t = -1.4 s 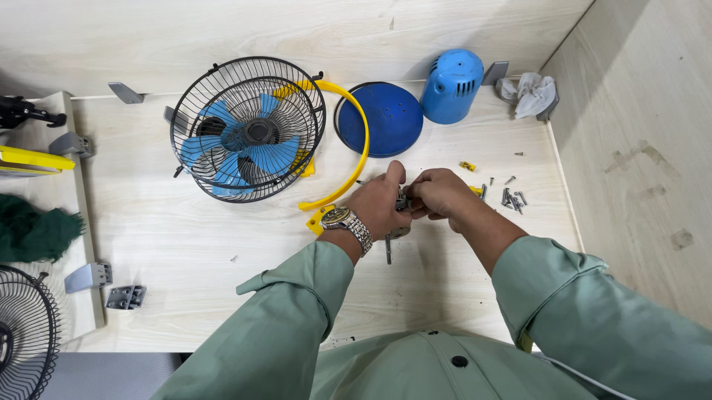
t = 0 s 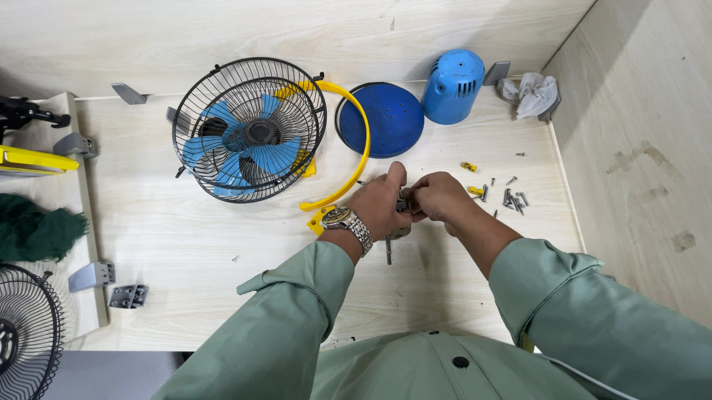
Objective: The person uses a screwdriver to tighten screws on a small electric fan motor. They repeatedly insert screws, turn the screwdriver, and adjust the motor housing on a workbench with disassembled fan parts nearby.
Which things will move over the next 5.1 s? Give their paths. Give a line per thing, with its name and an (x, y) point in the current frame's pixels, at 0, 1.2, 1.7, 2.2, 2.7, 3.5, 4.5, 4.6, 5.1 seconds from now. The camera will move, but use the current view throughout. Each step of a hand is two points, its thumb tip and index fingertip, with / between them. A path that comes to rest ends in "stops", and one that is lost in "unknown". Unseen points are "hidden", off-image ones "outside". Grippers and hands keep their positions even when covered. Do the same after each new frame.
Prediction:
metal fan motor: (400, 213) (402, 211) (402, 211) (402, 211) (401, 211) (401, 214) (379, 216) stops
black-handled screwdriver: hidden hidden hidden hidden hidden (413, 197) (449, 209) stops
left hand: (417, 219)/(400, 183) (409, 214)/(401, 185) (410, 214)/(402, 184) (410, 217)/(402, 184) (407, 215)/(400, 185) (406, 218)/(399, 184) (374, 187)/(379, 190) (369, 190)/(374, 193) (371, 191)/(372, 194)
right hand: (409, 193)/(406, 198) (415, 188)/(412, 192) (411, 188)/(409, 194) (405, 189)/(410, 193) (418, 190)/(406, 202) (429, 199)/(413, 191) (476, 216)/(459, 206) stops

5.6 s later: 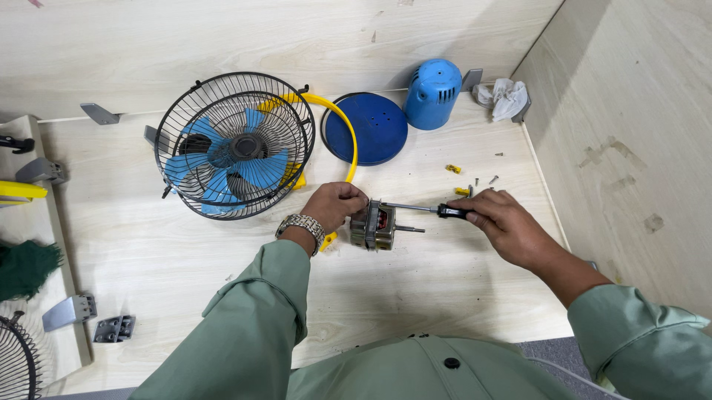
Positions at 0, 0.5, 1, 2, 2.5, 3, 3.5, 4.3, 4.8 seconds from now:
black-handled screwdriver: (439, 210) (438, 206) (437, 200) (433, 192) (431, 191) (431, 191) (431, 189) stops
right hand: (468, 220)/(454, 208) (485, 203)/(472, 184) (491, 190)/(482, 167) (483, 169)/(472, 163) (481, 161)/(468, 163) (485, 163)/(468, 169) (489, 151)/(463, 161) (483, 157)/(461, 162) (474, 160)/(458, 167)

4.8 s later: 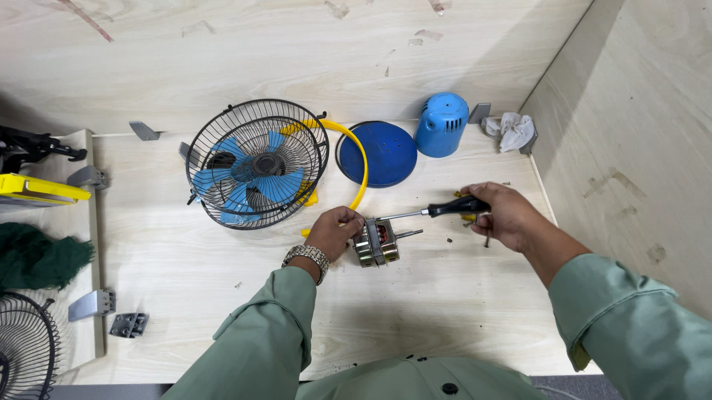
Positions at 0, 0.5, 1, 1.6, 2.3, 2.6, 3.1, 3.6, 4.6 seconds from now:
right hand: (474, 187)/(460, 194) (475, 188)/(460, 198) (480, 190)/(460, 195) (470, 190)/(459, 201) (479, 189)/(459, 173) (470, 193)/(455, 203) (475, 187)/(459, 198) (478, 193)/(461, 193) (481, 198)/(466, 187)

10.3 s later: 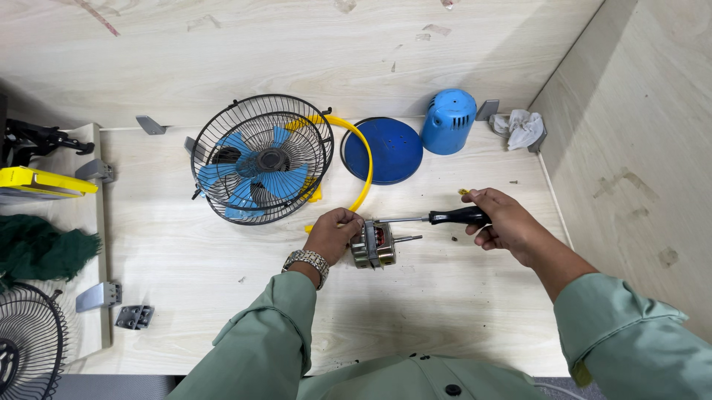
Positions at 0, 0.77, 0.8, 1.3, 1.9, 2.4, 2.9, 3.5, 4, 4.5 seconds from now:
metal fan motor: (373, 244) (375, 245) (375, 245) (372, 245) (373, 247) (391, 254) (395, 237) (397, 246) stops
black-handled screwdriver: (433, 218) (442, 216) (441, 216) (437, 217) (475, 200) (453, 223) (423, 252) stops
left hand: (362, 221)/(362, 224) (362, 223)/(363, 226) (362, 223)/(363, 226) (361, 221)/(361, 223) (384, 237)/(362, 224) (409, 252)/(386, 233) (411, 262)/(387, 232) (414, 272)/(390, 226) (410, 270)/(393, 227) (408, 250)/(395, 228)
right hand: (477, 196)/(464, 204) (475, 193)/(465, 200) (476, 194)/(465, 200) (466, 201)/(456, 194) (510, 209)/(506, 206) (462, 255)/(463, 235) (522, 235)/(523, 231) (530, 227)/(531, 223) (516, 236)/(520, 230) (530, 222)/(528, 225)

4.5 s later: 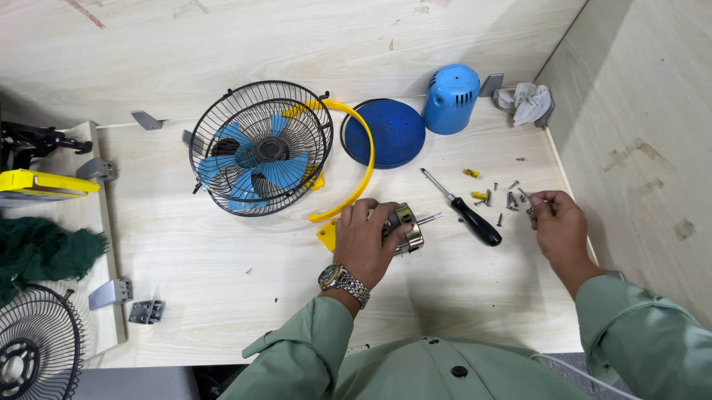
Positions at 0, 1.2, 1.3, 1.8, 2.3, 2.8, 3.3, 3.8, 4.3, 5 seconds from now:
metal fan motor: (403, 228) (414, 239) (414, 239) (394, 237) (394, 237) (394, 237) (394, 237) (392, 232) (387, 221) (390, 224)
silver screw: (525, 194) (519, 204) (522, 204) (409, 199) (388, 196) (396, 200) (413, 192) (411, 206) (414, 209) (404, 195)
left hand: (408, 230)/(394, 208) (422, 224)/(421, 219) (420, 219)/(420, 215) (390, 193)/(405, 201) (383, 200)/(390, 202) (372, 207)/(367, 209) (354, 212)/(352, 217) (358, 216)/(359, 215) (357, 203)/(359, 209) (385, 206)/(378, 206)
right hand: (532, 196)/(531, 199) (521, 205)/(527, 206) (525, 206)/(530, 207) (418, 196)/(419, 194) (388, 199)/(389, 177) (405, 193)/(402, 197) (425, 190)/(419, 194) (416, 200)/(412, 208) (421, 203)/(413, 211) (409, 192)/(408, 199)

